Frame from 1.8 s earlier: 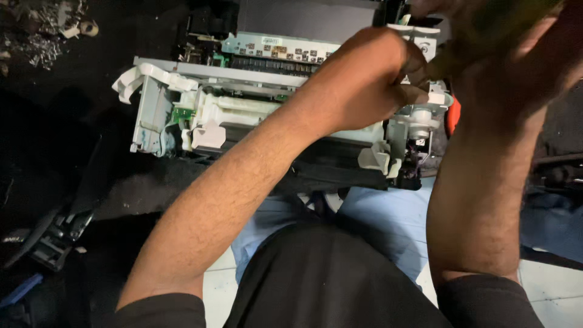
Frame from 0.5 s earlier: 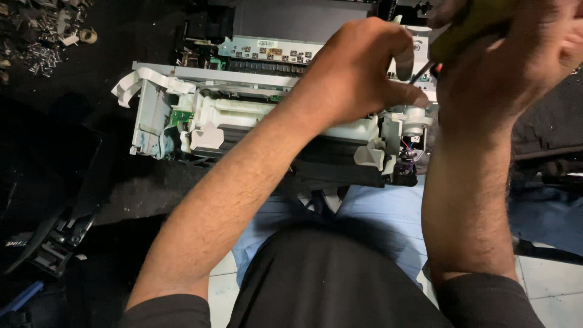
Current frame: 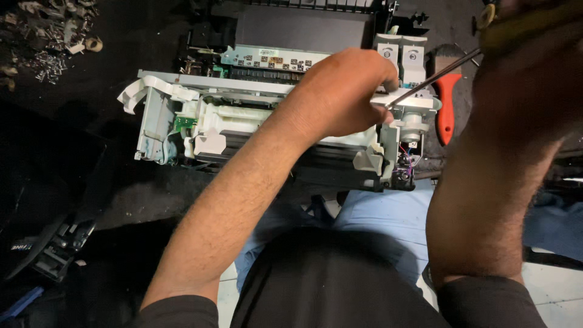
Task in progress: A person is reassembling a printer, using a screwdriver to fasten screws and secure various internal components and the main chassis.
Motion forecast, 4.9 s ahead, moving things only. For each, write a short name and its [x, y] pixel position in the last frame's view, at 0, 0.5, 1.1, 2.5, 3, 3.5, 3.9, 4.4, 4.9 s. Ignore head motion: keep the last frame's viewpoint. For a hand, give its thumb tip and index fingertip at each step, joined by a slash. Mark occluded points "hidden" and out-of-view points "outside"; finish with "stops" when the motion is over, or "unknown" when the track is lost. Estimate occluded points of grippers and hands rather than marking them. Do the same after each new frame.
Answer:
yellow and black screwdriver: [487, 47] [506, 58] [455, 60] [572, 248] outside [555, 200] [509, 149] [507, 107] [556, 120]
left hand: [389, 122]/[389, 95] [374, 45]/[379, 70] [375, 55]/[398, 72] [518, 100]/[505, 97] [530, 91]/[516, 94] [539, 91]/[522, 97] [565, 48]/[565, 36] [182, 83]/[202, 71] [79, 155]/[69, 142]
right hand: outside outside [569, 1]/[522, 6] [558, 267]/outside outside [577, 169]/[570, 150] [509, 147]/[510, 137] [503, 102]/[505, 92] [543, 109]/[548, 93]

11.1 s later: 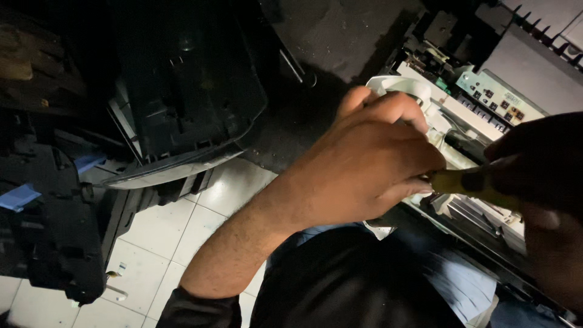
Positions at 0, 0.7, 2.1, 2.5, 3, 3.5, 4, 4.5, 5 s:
yellow and black screwdriver: [455, 181] [450, 180] [499, 179] [457, 179] [464, 175] [463, 152] [477, 190] [530, 249] outside
left hand: [435, 193]/[433, 181] [431, 199]/[424, 187] [470, 201]/[467, 187] [453, 215]/[444, 181] [446, 208]/[447, 169] [451, 186]/[433, 162] [415, 184]/[423, 159] [412, 207]/[427, 159] [436, 238]/[430, 220]
right hand: [542, 192]/[502, 173] [463, 205]/[542, 145] [412, 201]/[538, 184] [449, 190]/[439, 183] outside/[491, 161] outside outside/[470, 105] outside outside

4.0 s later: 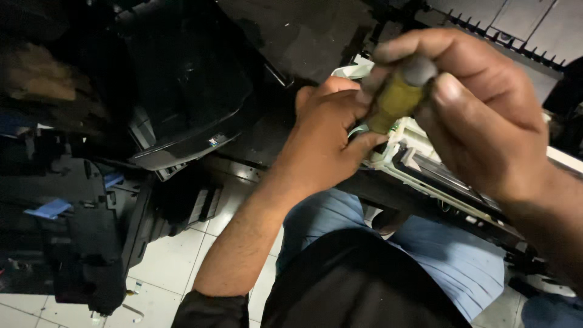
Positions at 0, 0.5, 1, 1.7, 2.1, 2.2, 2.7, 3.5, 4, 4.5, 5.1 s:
yellow and black screwdriver: [394, 102] [432, 130] [536, 167] outside outside outside outside outside hidden hidden outside
open printer chassis: [469, 123] [469, 123] [469, 123] [469, 123] [469, 123] [469, 123] [472, 111] [479, 125] [447, 119] [453, 126] [447, 100]
left hand: [382, 143]/[383, 120] [376, 153]/[381, 114] [401, 175]/[393, 162] outside [573, 264]/outside [514, 236]/[544, 221] [558, 211]/[550, 211] [523, 229]/[522, 213] [501, 213]/[475, 254] [489, 209]/[475, 251] [380, 78]/[354, 93]
right hand: [447, 92]/[382, 52] [464, 92]/[464, 101] outside outside outside outside outside outside outside outside outside

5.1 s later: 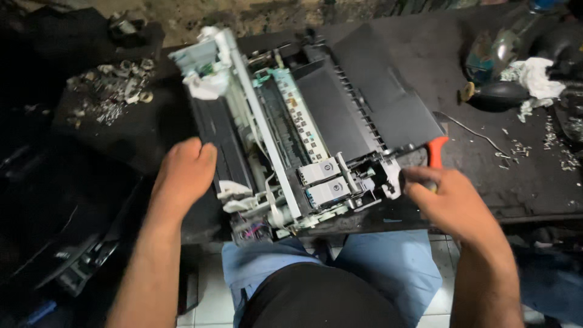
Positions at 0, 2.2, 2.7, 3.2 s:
open printer chassis: [291, 137] [317, 150] [310, 149] [310, 149]
gray ink cartridge carriage: [323, 181] [323, 181] [227, 136] [251, 136]
left hand: [206, 149]/[201, 164] [308, 59]/[312, 22] [219, 140]/[196, 145] [253, 137]/[228, 142]

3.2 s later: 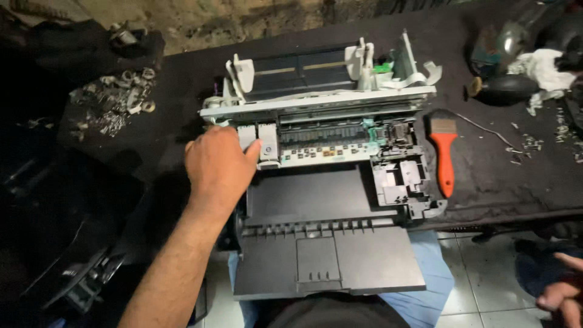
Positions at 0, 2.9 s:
gray ink cartridge carriage: [258, 143] [411, 129]
left hand: [260, 144]/[235, 150] [197, 222]/[199, 217]
right hand: [552, 304]/[553, 256] [468, 211]/[480, 169]

